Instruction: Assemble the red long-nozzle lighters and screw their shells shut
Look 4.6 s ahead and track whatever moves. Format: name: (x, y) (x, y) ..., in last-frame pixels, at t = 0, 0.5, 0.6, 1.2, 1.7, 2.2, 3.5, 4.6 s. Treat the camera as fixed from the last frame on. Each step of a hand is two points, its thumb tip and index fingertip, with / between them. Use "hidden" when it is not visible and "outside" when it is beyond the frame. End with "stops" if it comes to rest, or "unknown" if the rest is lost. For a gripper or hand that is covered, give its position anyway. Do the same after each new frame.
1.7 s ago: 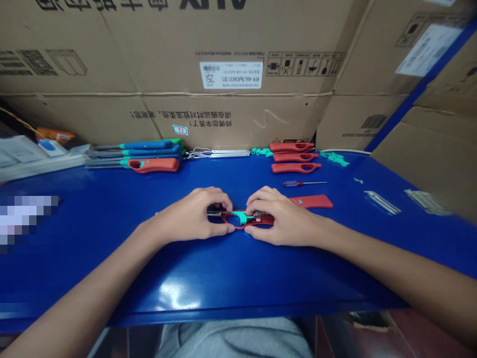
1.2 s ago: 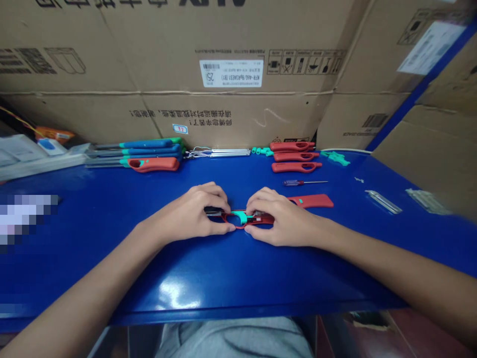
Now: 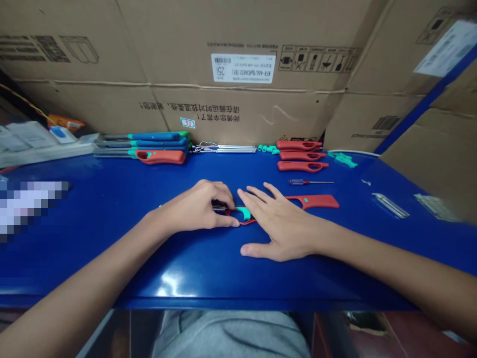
red lighter shell half: (312, 201) (312, 201) (312, 201) (312, 201) (312, 201) (297, 201) (259, 205) (257, 208)
left hand: (240, 225)/(236, 216) (236, 221)/(236, 212) (236, 219)/(236, 210) (234, 217)/(233, 209) (236, 218)/(232, 209) (235, 217)/(231, 206) (219, 207)/(224, 203) (218, 206)/(222, 206)
right hand: (241, 257)/(236, 196) (244, 242)/(238, 188) (247, 239)/(240, 188) (287, 206)/(274, 212) (288, 204)/(275, 213) (298, 203)/(291, 195) (269, 214)/(258, 207) (266, 218)/(252, 208)

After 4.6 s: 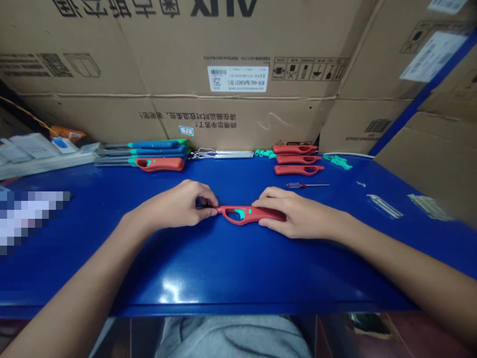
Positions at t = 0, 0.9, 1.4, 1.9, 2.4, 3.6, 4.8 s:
red long-nozzle lighter: (238, 216) (238, 217) (239, 217) (243, 200) (250, 192) (273, 221) (255, 214)
green nozzle collar: hidden hidden hidden hidden hidden (216, 165) (199, 197)
left hand: (217, 212)/(221, 212) (230, 212)/(233, 215) (232, 213)/(229, 217) (236, 198)/(242, 199) (243, 196)/(247, 190) (260, 220)/(266, 218) (248, 212)/(255, 214)
right hand: (263, 222)/(250, 213) (261, 223)/(255, 213) (260, 225)/(255, 214) (261, 211)/(260, 202) (261, 199)/(262, 200) (213, 160)/(211, 160) (191, 202)/(188, 192)

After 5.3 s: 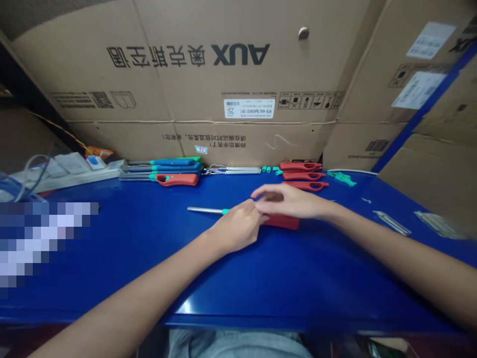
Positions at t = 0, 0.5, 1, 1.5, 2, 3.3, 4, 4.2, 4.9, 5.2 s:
red long-nozzle lighter: (267, 219) (257, 204) (261, 209) (264, 207) (269, 209) (263, 204) stops
green nozzle collar: (225, 212) hidden hidden hidden (236, 187) (235, 183) (236, 184) (236, 183) (235, 196) (236, 195)
left hand: (263, 217)/(268, 216) (241, 204)/(244, 199) (243, 199)/(249, 199) (244, 204)/(261, 191) (250, 213)/(270, 199) (235, 195)/(244, 187) (237, 198)/(248, 186) (236, 198)/(250, 183) (233, 194)/(238, 193) (237, 194)/(242, 187)
right hand: (254, 210)/(249, 204) (270, 218)/(265, 210) (283, 234)/(261, 213) (271, 231)/(264, 215) (270, 235)/(261, 212) (269, 235)/(269, 217) (269, 236)/(269, 216) (269, 236)/(269, 216) (275, 223)/(277, 216) (275, 218)/(272, 217)

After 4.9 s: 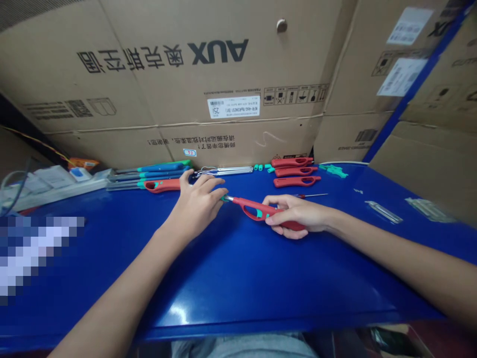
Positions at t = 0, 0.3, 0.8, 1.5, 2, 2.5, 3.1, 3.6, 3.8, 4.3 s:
green nozzle collar: (224, 198) (225, 197) (236, 209) (238, 207) (241, 210) (240, 216) (241, 217) (239, 217) stops
left hand: (221, 196)/(227, 194) (225, 196)/(230, 189) (238, 208)/(235, 210) (241, 211)/(238, 204) (238, 211)/(236, 213) (239, 218)/(235, 226) (237, 216)/(237, 226) (247, 218)/(245, 217) (246, 219)/(243, 219) (247, 222)/(244, 219)
right hand: (264, 223)/(267, 216) (264, 218)/(263, 216) (260, 224)/(273, 227) (266, 220)/(266, 208) (267, 216)/(267, 219) (269, 226)/(264, 217) (266, 224)/(264, 220) (263, 222)/(264, 224) (263, 230)/(260, 221) (265, 223)/(261, 218)

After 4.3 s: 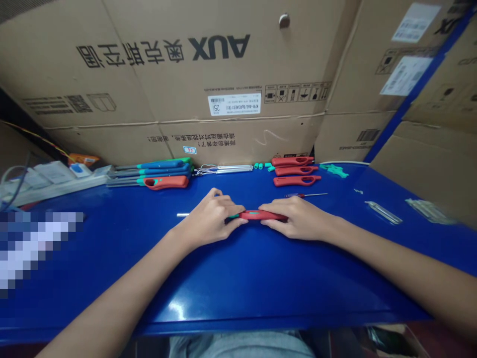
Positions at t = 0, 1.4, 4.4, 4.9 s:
red long-nozzle lighter: (250, 215) (250, 214) (236, 217) (236, 217)
left hand: (246, 220)/(243, 217) (240, 215)/(240, 215) (238, 208)/(235, 216) (238, 208)/(235, 217)
right hand: (264, 221)/(260, 216) (266, 222)/(271, 227) unknown

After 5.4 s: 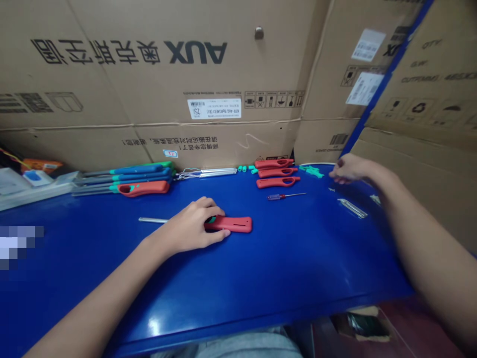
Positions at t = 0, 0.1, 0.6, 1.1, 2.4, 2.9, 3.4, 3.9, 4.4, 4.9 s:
red long-nozzle lighter: (219, 224) (220, 224) (231, 229) (227, 227) (226, 228) (227, 226) (225, 226) stops
left hand: (228, 232)/(226, 220) (230, 233)/(227, 221) (242, 238)/(242, 227) (241, 233)/(237, 226) (241, 233)/(237, 229) (239, 232)/(237, 225) (234, 234)/(232, 224) (235, 232)/(233, 223) stops

